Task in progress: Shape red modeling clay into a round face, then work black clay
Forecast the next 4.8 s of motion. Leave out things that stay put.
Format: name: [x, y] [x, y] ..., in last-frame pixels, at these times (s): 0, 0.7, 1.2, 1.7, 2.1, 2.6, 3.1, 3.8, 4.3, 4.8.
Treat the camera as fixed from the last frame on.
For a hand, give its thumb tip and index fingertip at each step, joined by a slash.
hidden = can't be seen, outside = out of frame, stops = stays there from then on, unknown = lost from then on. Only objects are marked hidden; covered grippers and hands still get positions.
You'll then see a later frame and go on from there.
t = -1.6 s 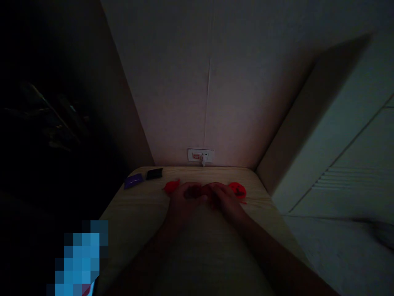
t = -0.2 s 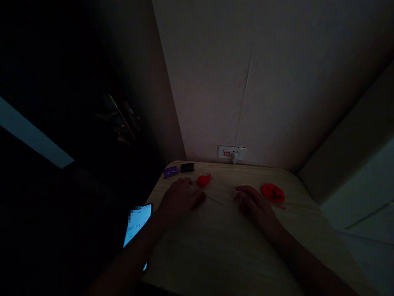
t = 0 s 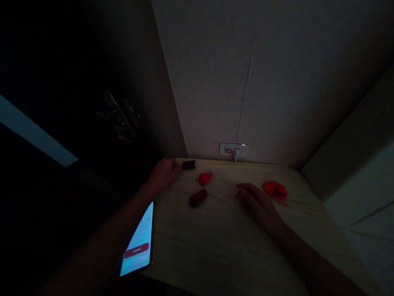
black clay packet: [188, 164] [189, 166] [243, 180] [246, 181] [246, 186] [246, 185] [244, 189] [243, 191] [244, 192] [245, 193]
left hand: [181, 166]/[179, 169] [186, 162]/[181, 163] [230, 169]/[230, 176] [244, 187]/[247, 192] [243, 190]/[245, 194] [241, 188]/[242, 193] [249, 202]/[249, 181] [249, 197]/[247, 183] [250, 200]/[248, 182] [251, 200]/[251, 183]
right hand: [241, 190]/[237, 188] [241, 190]/[236, 188] [249, 185]/[249, 196] [248, 188]/[249, 196] [246, 194]/[250, 202] [249, 190]/[252, 199] [254, 188]/[256, 198] [253, 186]/[257, 193] [251, 187]/[253, 192] [253, 185]/[259, 193]

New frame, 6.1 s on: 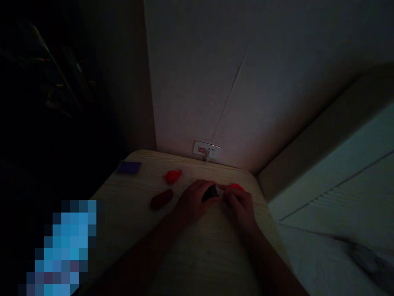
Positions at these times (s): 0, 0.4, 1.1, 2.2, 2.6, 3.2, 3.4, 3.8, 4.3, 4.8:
black clay packet: [211, 192] [208, 190] [207, 190] [206, 193] [207, 192] [205, 193] [205, 194] [210, 201] stops
left hand: [218, 199]/[217, 185] [216, 194]/[215, 187] [216, 194]/[212, 187] [216, 197]/[211, 187] [217, 198]/[212, 187] [209, 197]/[213, 189] [210, 198]/[212, 189] [215, 205]/[212, 197] [220, 200]/[218, 199] [222, 206]/[214, 202]

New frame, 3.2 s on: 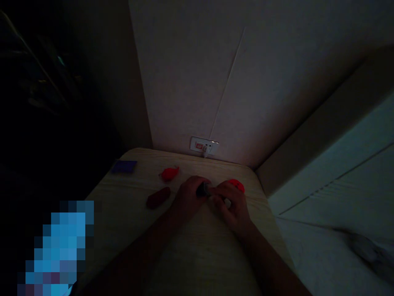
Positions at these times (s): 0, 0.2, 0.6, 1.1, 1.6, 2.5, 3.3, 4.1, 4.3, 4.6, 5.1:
black clay packet: [203, 190] [203, 191] [208, 198] [210, 194] [207, 196] [208, 198] [208, 197] [208, 200] [208, 200] [206, 194] [207, 198]
left hand: [207, 194]/[211, 185] [208, 195]/[210, 186] [214, 202]/[210, 194] [219, 197]/[216, 195] [220, 203]/[212, 198] [220, 209]/[214, 204] [221, 201]/[217, 197] [220, 206]/[217, 206] [220, 207]/[218, 205] [215, 199]/[215, 192] [215, 202]/[210, 198]
right hand: [215, 196]/[207, 191] [215, 195]/[208, 189] [211, 192]/[210, 192] [217, 188]/[217, 187] [214, 191]/[214, 190] [213, 195]/[212, 192] [215, 194]/[211, 189] [212, 198]/[209, 195] [212, 196]/[210, 195] [213, 195]/[211, 190] [214, 198]/[213, 196]

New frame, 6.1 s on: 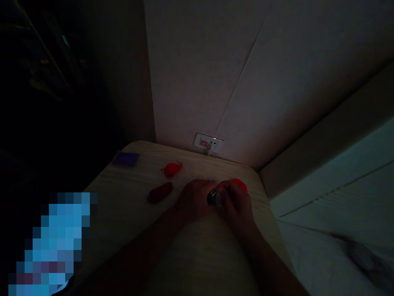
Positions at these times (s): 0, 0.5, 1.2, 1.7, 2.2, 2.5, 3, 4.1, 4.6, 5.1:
black clay packet: [214, 197] [209, 189] [208, 191] [208, 192] [207, 191] [207, 192] [206, 192] [210, 196] [213, 191] [215, 188]
left hand: [216, 200]/[214, 196] [213, 195]/[214, 184] [209, 190]/[206, 190] [213, 196]/[207, 191] [211, 192]/[207, 190] [212, 194]/[208, 193] [207, 195]/[206, 194] [214, 199]/[215, 176] [218, 195]/[216, 185] [213, 194]/[219, 181]
right hand: [220, 189]/[217, 190] [220, 192]/[213, 189] [216, 194]/[210, 188] [214, 196]/[209, 189] [215, 193]/[209, 187] [213, 195]/[208, 188] [208, 199]/[203, 188] [214, 191]/[209, 192] [221, 184]/[221, 189] unknown

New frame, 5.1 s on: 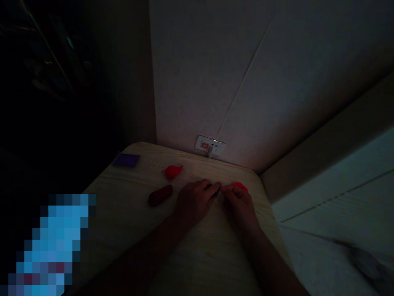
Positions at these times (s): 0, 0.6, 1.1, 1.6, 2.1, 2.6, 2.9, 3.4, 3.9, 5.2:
black clay packet: [217, 192] [210, 192] [205, 189] [205, 190] [207, 195] [204, 199] [204, 200] [206, 190] stops
left hand: [214, 197]/[221, 185] [223, 192]/[222, 197] [213, 191]/[215, 185] [212, 191]/[216, 188] [209, 185]/[212, 192] [209, 181]/[209, 192] [206, 178]/[206, 193] [212, 185]/[212, 188] [206, 177]/[208, 189] [205, 179]/[204, 188]

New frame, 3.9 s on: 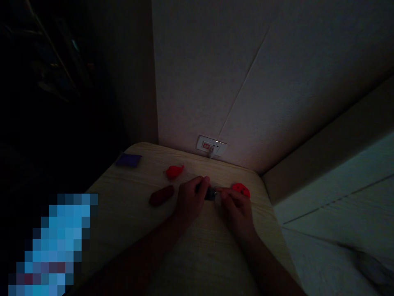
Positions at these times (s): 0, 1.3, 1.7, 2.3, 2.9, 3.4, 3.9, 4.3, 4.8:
left hand: [208, 177]/[210, 189] [206, 180]/[205, 189] [218, 198]/[220, 185] [209, 201]/[209, 199] [211, 199]/[211, 196] [213, 198]/[214, 191] [214, 198]/[210, 195] [210, 199]/[208, 196] [206, 197]/[209, 194]
right hand: [220, 193]/[214, 194] [216, 195]/[210, 190] [221, 194]/[218, 187] [212, 210]/[207, 196] [213, 203]/[211, 190] [218, 196]/[214, 189] [216, 200]/[211, 193] [209, 207]/[207, 192] [208, 205]/[206, 195]

